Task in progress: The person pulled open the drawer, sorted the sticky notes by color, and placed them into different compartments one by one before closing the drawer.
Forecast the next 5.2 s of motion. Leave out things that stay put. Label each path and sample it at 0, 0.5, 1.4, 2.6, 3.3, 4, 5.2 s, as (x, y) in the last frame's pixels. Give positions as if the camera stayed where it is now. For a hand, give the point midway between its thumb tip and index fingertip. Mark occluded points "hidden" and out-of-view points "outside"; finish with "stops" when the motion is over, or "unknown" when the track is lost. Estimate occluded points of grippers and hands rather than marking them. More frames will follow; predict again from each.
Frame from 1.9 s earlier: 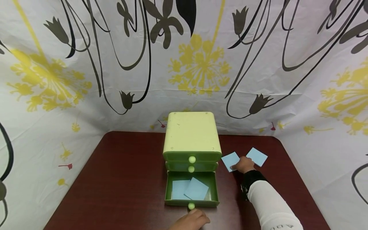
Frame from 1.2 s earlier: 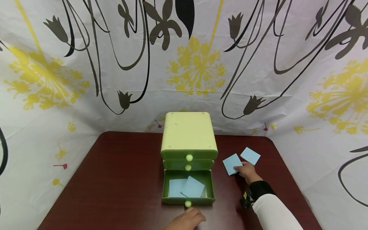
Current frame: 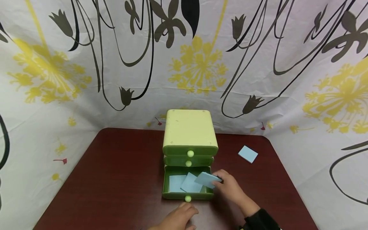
light blue sticky note pad: (207, 180) (190, 183) (179, 184) stops
left hand: (198, 221) (197, 221) (195, 220) (201, 218) (207, 218) stops
right hand: (214, 181) (195, 185) (185, 188) (205, 174) (238, 154) (251, 151) (253, 157)

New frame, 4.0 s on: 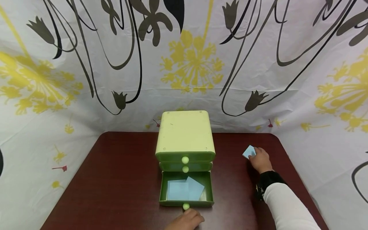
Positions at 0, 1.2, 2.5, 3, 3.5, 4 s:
light blue sticky note pad: (250, 153) (250, 156) (248, 167) (234, 179) (212, 185) (192, 190)
left hand: outside (204, 229) outside (197, 227) (196, 229) outside
right hand: (256, 153) (258, 159) (255, 169) (241, 180) (218, 186) (197, 191)

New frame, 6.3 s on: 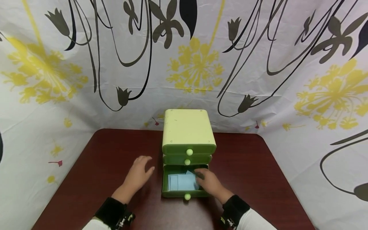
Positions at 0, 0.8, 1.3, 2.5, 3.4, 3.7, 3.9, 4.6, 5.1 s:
green plastic drawer with round knob: (187, 185) (187, 185) (187, 185) (187, 185) (187, 185) (187, 183) (186, 180) (186, 174) (186, 172)
left hand: (154, 164) (155, 129) (162, 118) (172, 111) stops
right hand: (197, 176) (231, 181) (222, 198) (192, 200) (189, 197) (188, 195) (187, 191) (188, 180) (188, 176)

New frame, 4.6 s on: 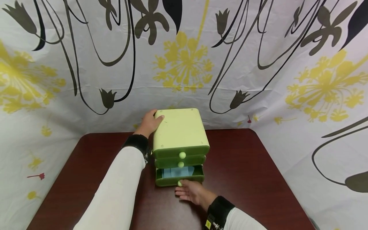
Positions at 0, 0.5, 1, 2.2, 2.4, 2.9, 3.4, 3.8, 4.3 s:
right hand: (182, 183) (182, 179) (181, 177) (181, 174) (180, 174) (181, 174) (180, 175) (186, 181) (207, 191)

